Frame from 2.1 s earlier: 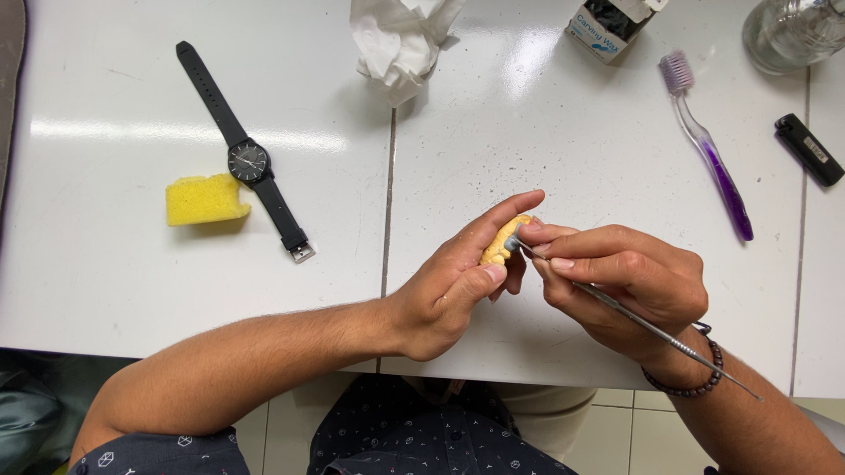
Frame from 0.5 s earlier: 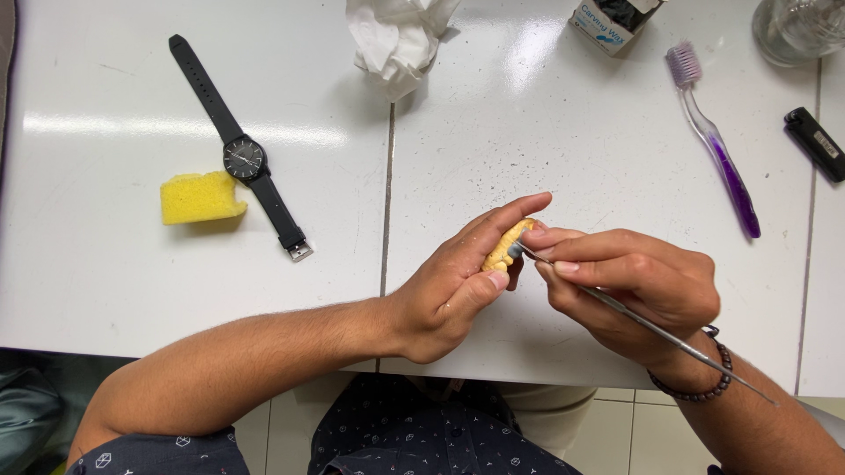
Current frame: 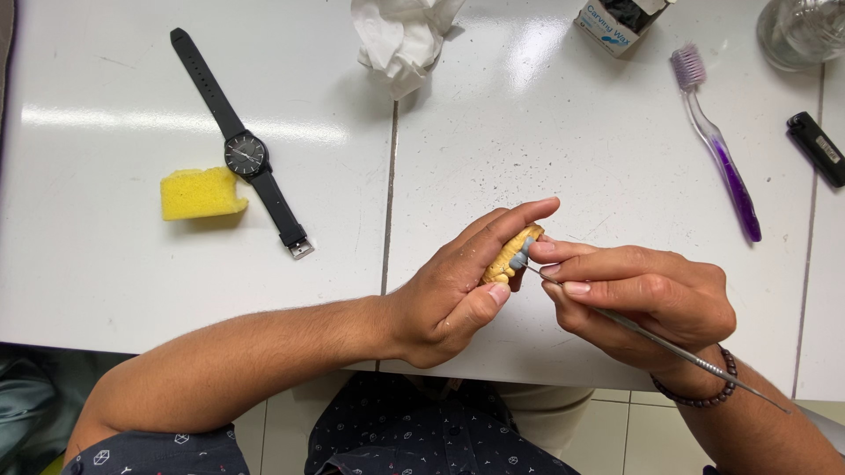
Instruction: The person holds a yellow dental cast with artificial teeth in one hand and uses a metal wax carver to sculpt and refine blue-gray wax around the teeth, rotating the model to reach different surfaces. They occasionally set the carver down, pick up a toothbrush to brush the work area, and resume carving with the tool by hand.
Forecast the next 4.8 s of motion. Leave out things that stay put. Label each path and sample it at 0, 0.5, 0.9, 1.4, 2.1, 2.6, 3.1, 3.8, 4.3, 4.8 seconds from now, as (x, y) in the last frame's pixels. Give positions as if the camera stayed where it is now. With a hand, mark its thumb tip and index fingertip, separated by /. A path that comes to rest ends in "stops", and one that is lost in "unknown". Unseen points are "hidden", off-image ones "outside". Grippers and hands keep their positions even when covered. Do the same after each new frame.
metal wax carver: (655, 338) (643, 339) (645, 336) (643, 336) (644, 339) (642, 339) (638, 344) (648, 338) stops

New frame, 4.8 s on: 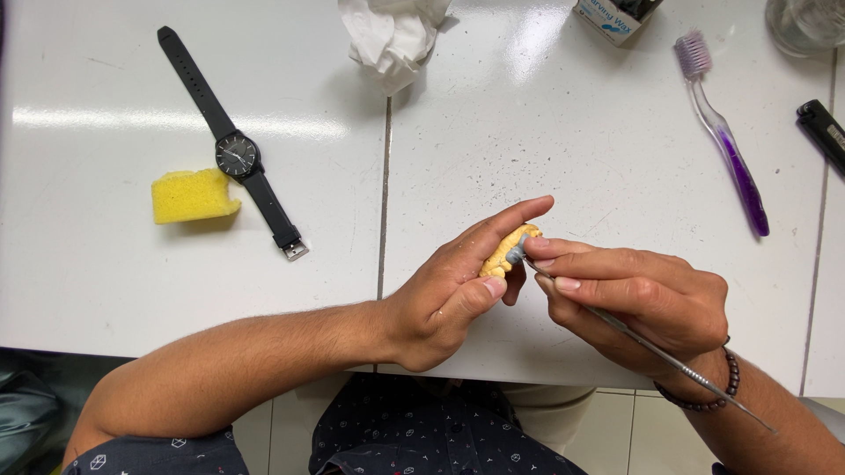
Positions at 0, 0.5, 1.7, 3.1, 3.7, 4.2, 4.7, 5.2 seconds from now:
yellow dental cast with blue-gray wax: (510, 251) (508, 249) (507, 249) (497, 257) (503, 232) (505, 246) stops
metal wax carver: (647, 343) (641, 348) (651, 342) (728, 283) (694, 295) (650, 330) stops
left hand: (496, 288)/(542, 201) (494, 284)/(541, 201) (494, 285)/(537, 198) (477, 240)/(550, 197) (493, 268)/(536, 189) (494, 283)/(536, 195) stops
right hand: (543, 285)/(561, 283) (538, 282)/(560, 282) (537, 278)/(559, 272) (641, 202)/(668, 203) (588, 225)/(609, 224) (536, 268)/(562, 267) stops

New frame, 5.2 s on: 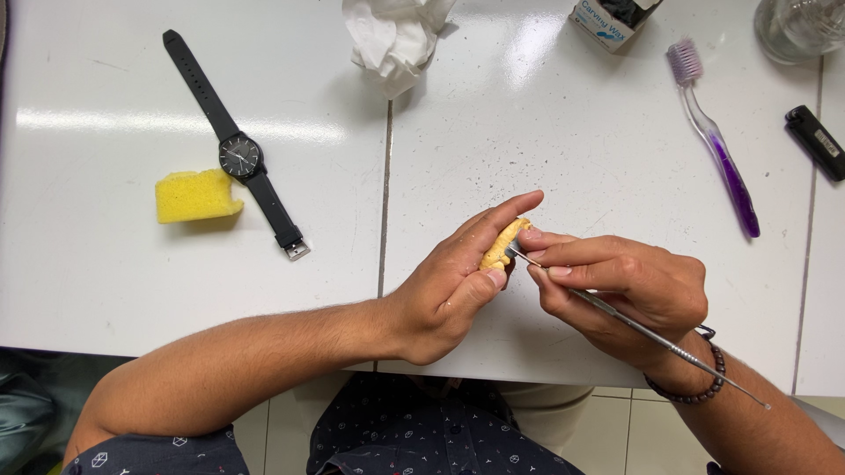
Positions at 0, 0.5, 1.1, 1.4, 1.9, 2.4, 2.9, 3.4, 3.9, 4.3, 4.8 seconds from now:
yellow dental cast with blue-gray wax: (503, 245) (507, 244) (494, 224) (490, 223) (481, 202) (486, 204) (472, 228) (471, 236) (467, 230) (469, 227) (463, 231)
metal wax carver: (639, 326) (644, 330) (669, 176) (669, 176) (669, 176) (669, 176) (669, 176) (699, 182) (701, 220) (669, 340) (595, 442)
purple and clear toothbrush: (713, 137) (713, 137) (713, 137) (784, 94) (608, 212) (636, 184) (738, 122) (760, 115) stops
left hand: (496, 276)/(531, 197) (495, 275)/(539, 197) (487, 260)/(526, 174) (485, 251)/(517, 172) (475, 233)/(498, 152) (475, 235)/(513, 154) (453, 200)/(489, 198) (455, 206)/(497, 202) (452, 201)/(492, 201) (453, 203)/(492, 201) (447, 200)/(490, 192)
right hand: (532, 268)/(557, 264) (550, 254)/(574, 254) (695, 147)/(729, 128) (766, 101)/(763, 96) (582, 215)/(581, 198) (625, 180)/(624, 172) (671, 138)/(711, 137) (711, 179)/(704, 164) (587, 145)/(600, 123) (564, 200)/(572, 197) (546, 265)/(505, 235)

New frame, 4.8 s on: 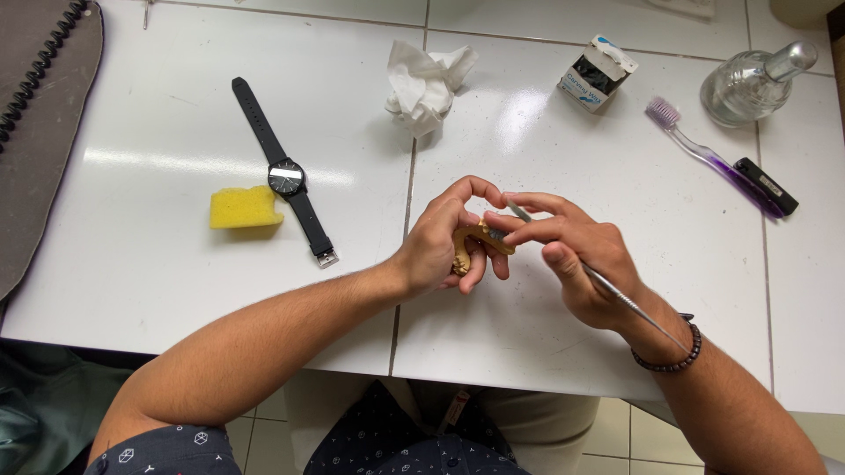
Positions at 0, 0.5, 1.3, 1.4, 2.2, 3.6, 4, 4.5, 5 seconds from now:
yellow dental cast with blue-gray wax: (478, 239) (484, 237) (493, 219) (494, 219) (490, 248) (494, 243) (492, 244) (486, 240) (459, 269)
metal wax carver: (597, 276) (651, 240) (607, 262) (606, 263) (680, 217) (571, 259) (567, 263) (591, 230) (513, 317)
left hand: (466, 211)/(500, 207) (468, 217)/(505, 207) (480, 228)/(504, 191) (483, 228)/(505, 193) (476, 216)/(514, 219) (483, 213)/(515, 201) (482, 216)/(512, 203) (471, 206)/(492, 230) (488, 181)/(447, 263)
right hand: (551, 249)/(515, 237) (635, 214)/(564, 214) (531, 235)/(543, 239) (528, 236)/(542, 238) (624, 188)/(586, 164) (518, 242)/(536, 244) (513, 246)/(528, 246) (602, 190)/(591, 187) (481, 299)/(474, 247)

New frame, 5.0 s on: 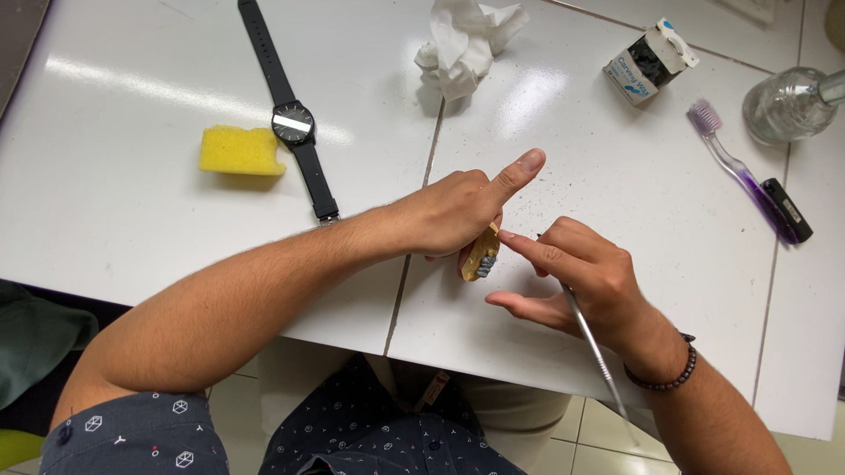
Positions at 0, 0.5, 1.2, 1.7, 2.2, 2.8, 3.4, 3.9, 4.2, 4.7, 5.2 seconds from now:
yellow dental cast with blue-gray wax: (481, 255) (481, 257) (530, 200) (527, 212) (523, 212) (522, 209) (527, 219) (535, 217) (550, 213) (571, 222) (566, 228)
metal wax carver: (585, 330) (569, 337) (612, 313) (619, 316) (654, 318) (713, 315) (651, 272) (663, 267) (685, 278) (690, 296) (690, 306)
left hand: (532, 163)/(466, 246) (536, 170)/(467, 241) (528, 166)/(563, 184) (520, 191)/(568, 204) (510, 187)/(563, 209) (513, 187)/(562, 202) (527, 168)/(558, 216) (532, 183)/(562, 190) (544, 212)/(571, 175) (555, 233)/(581, 174) (549, 249)/(580, 181)
right hand: (498, 290)/(503, 234) (491, 285)/(501, 237) (545, 223)/(563, 192) (555, 220)/(568, 202) (596, 212)/(581, 208) (698, 225)/(625, 190) (577, 222)/(583, 207) (589, 218)/(598, 203) (608, 223)/(622, 215) (608, 232)/(630, 224) (593, 245)/(617, 243)

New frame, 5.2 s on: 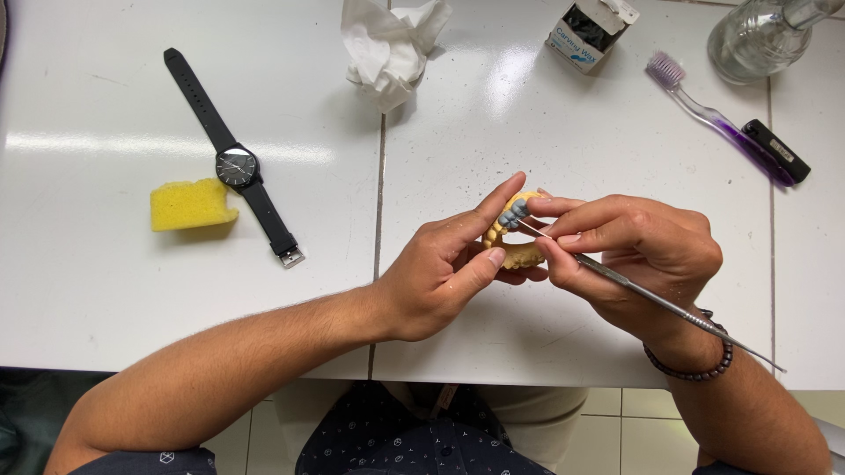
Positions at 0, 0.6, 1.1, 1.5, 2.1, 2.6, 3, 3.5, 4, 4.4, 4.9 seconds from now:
metal wax carver: (648, 293) (630, 301) (636, 299) (635, 300) (637, 299) (631, 302) stops
left hand: (498, 252)/(519, 175) (494, 244)/(518, 177) (497, 245)/(522, 180) (491, 246)/(521, 179) stops
right hand: (541, 241)/(563, 236) (525, 247)/(546, 242) (529, 248)/(549, 240) (530, 248)/(548, 243) stops

